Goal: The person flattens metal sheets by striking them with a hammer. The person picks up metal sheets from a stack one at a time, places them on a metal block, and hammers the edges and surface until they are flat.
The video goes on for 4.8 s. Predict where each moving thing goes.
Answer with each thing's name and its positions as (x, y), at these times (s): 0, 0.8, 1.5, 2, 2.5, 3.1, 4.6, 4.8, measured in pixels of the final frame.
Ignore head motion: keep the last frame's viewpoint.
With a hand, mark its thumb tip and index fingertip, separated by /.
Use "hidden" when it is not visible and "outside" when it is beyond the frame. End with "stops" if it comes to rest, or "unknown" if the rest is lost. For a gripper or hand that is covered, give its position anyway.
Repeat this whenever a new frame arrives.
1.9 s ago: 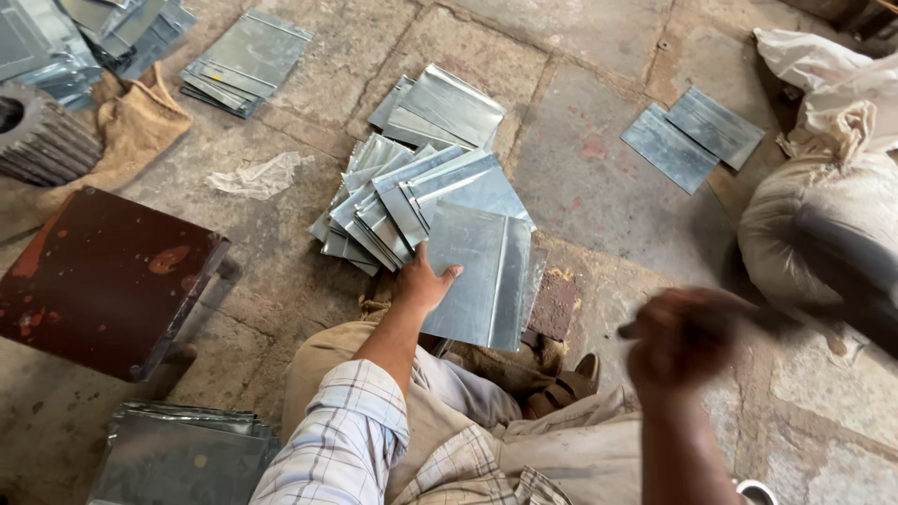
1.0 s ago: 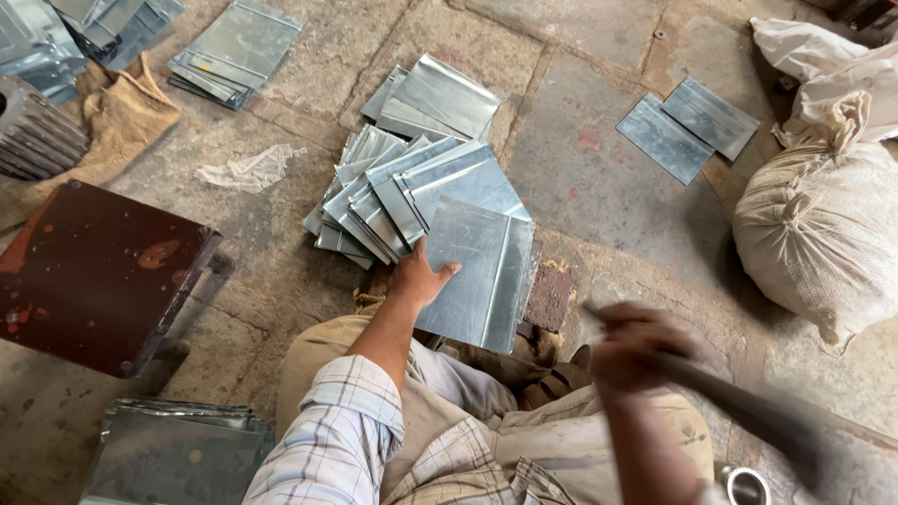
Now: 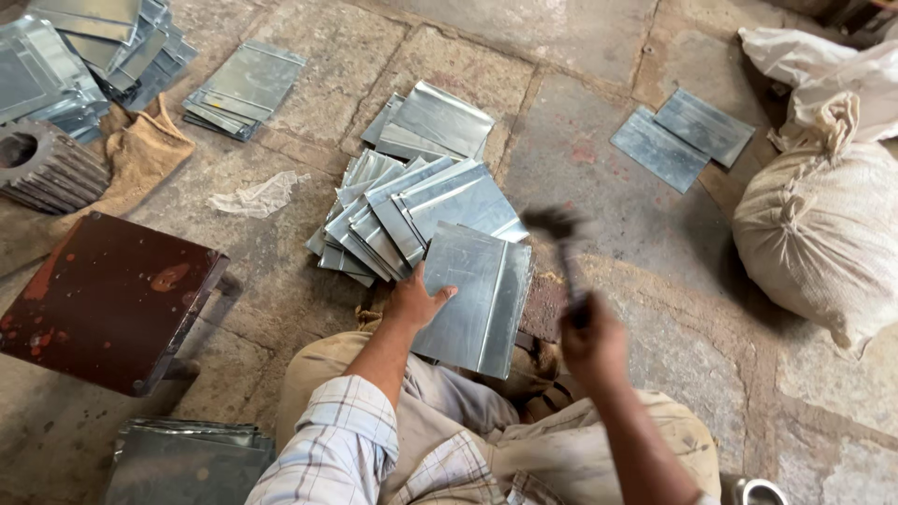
hammer: (567, 262) (675, 230) (687, 220) (531, 286) (644, 346) (792, 390) (559, 278) (560, 250)
right hand: (572, 315)/(573, 308) (623, 294)/(629, 291) (631, 280)/(635, 279) (545, 337)/(550, 323) (591, 306)/(592, 310) (671, 306)/(664, 314) (557, 317)/(563, 300) (566, 300)/(571, 290)

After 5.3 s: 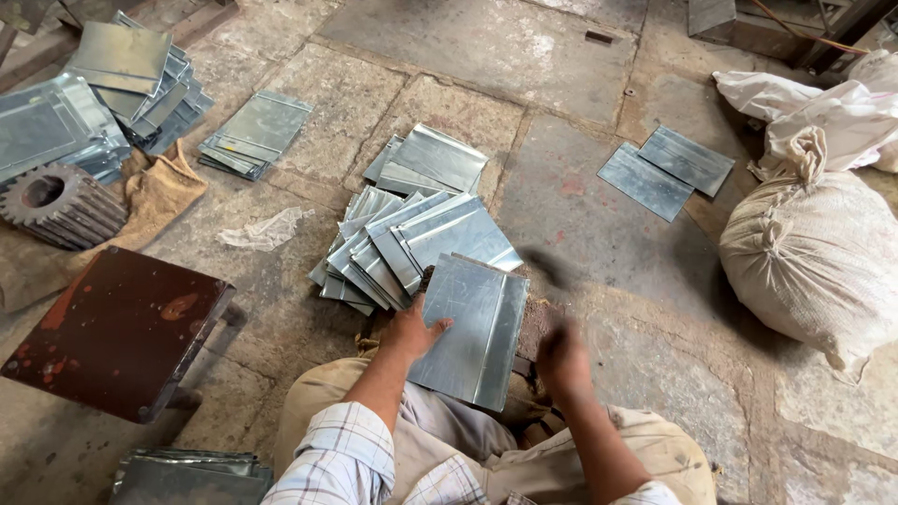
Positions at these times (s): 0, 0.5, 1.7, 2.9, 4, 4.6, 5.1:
hammer: (556, 297) (716, 300) (555, 349) (557, 354) (533, 327) (527, 344) (732, 404)
galvanized metal sheet with folded edge: (469, 331) (468, 334) (447, 309) (476, 306) (450, 288) (453, 280) (454, 280)
left hand: (450, 325)/(418, 295) (450, 325)/(417, 296) (414, 301)/(410, 303) (451, 317)/(422, 322) (429, 285)/(405, 292) (440, 286)/(409, 292) (439, 286)/(408, 293)
right hand: (551, 338)/(564, 314) (613, 289)/(619, 295) (541, 364)/(543, 370) (553, 359)/(549, 364) (540, 358)/(547, 366) (540, 367)/(543, 359) (612, 365)/(607, 359)

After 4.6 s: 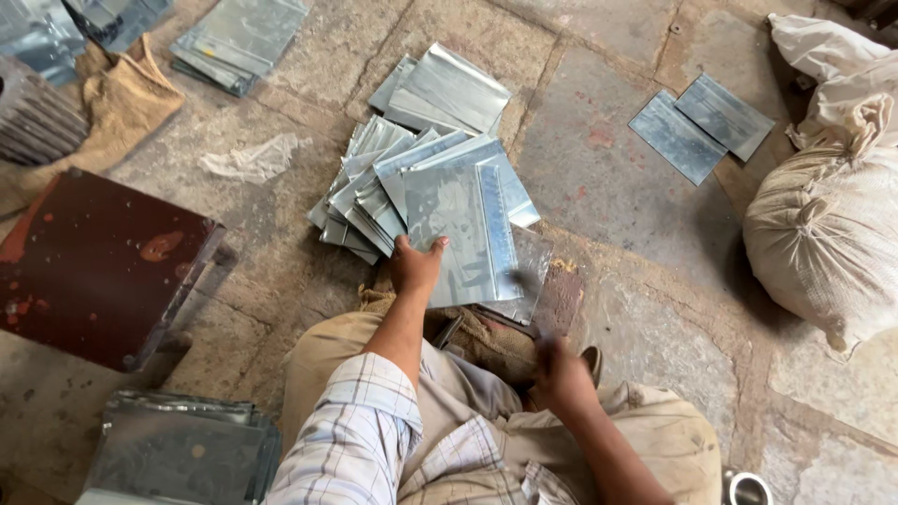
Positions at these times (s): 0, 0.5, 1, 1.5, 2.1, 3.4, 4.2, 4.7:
hammer: (537, 316) (770, 422) (817, 320) (609, 261) (566, 286) (533, 310) (582, 266) (531, 314)
galvanized metal sheet with folded edge: (459, 233) (460, 233) (459, 234) (459, 231) (458, 229) (467, 241) (471, 252) (469, 251)
right hand: (549, 342)/(552, 334) (639, 359)/(633, 351) (688, 329)/(682, 330) (597, 321)/(593, 327) (573, 333)/(573, 335) (551, 328)/(544, 340) (590, 318)/(577, 329) (549, 338)/(543, 341)

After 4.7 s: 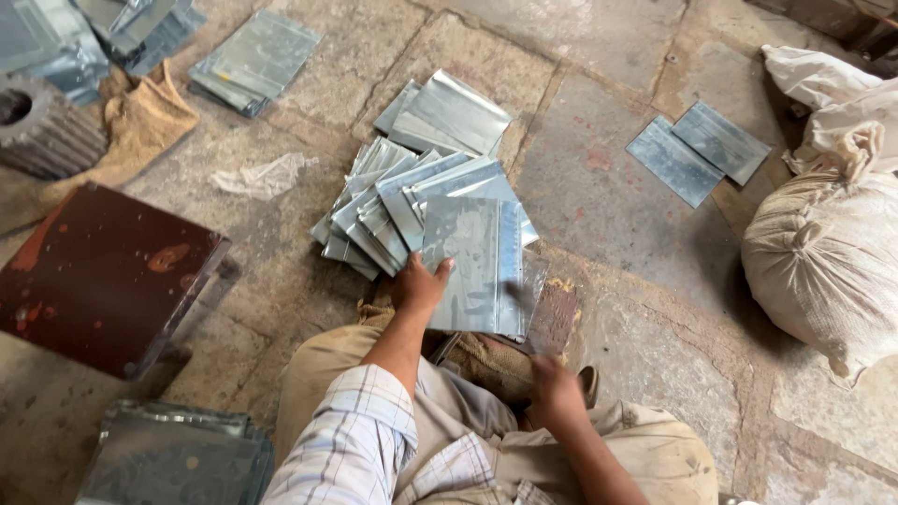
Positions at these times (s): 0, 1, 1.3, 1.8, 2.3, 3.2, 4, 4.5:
hammer: (530, 325) (819, 331) (561, 329) (816, 428) (806, 246) (774, 446) (623, 351) (856, 400)
galvanized metal sheet with folded edge: (470, 265) (473, 270) (474, 268) (474, 273) (472, 274) (474, 283) stops
left hand: (453, 263)/(418, 257) (451, 266)/(418, 259) (453, 265)/(419, 255) (455, 270)/(420, 261) (455, 275)/(419, 248) stops
right hand: (548, 349)/(542, 352) (741, 341)/(708, 324) (567, 349)/(560, 349) (792, 424)/(719, 371) (709, 336)/(693, 313) (692, 369)/(661, 356) (599, 360)/(586, 355) (752, 380)/(736, 345)

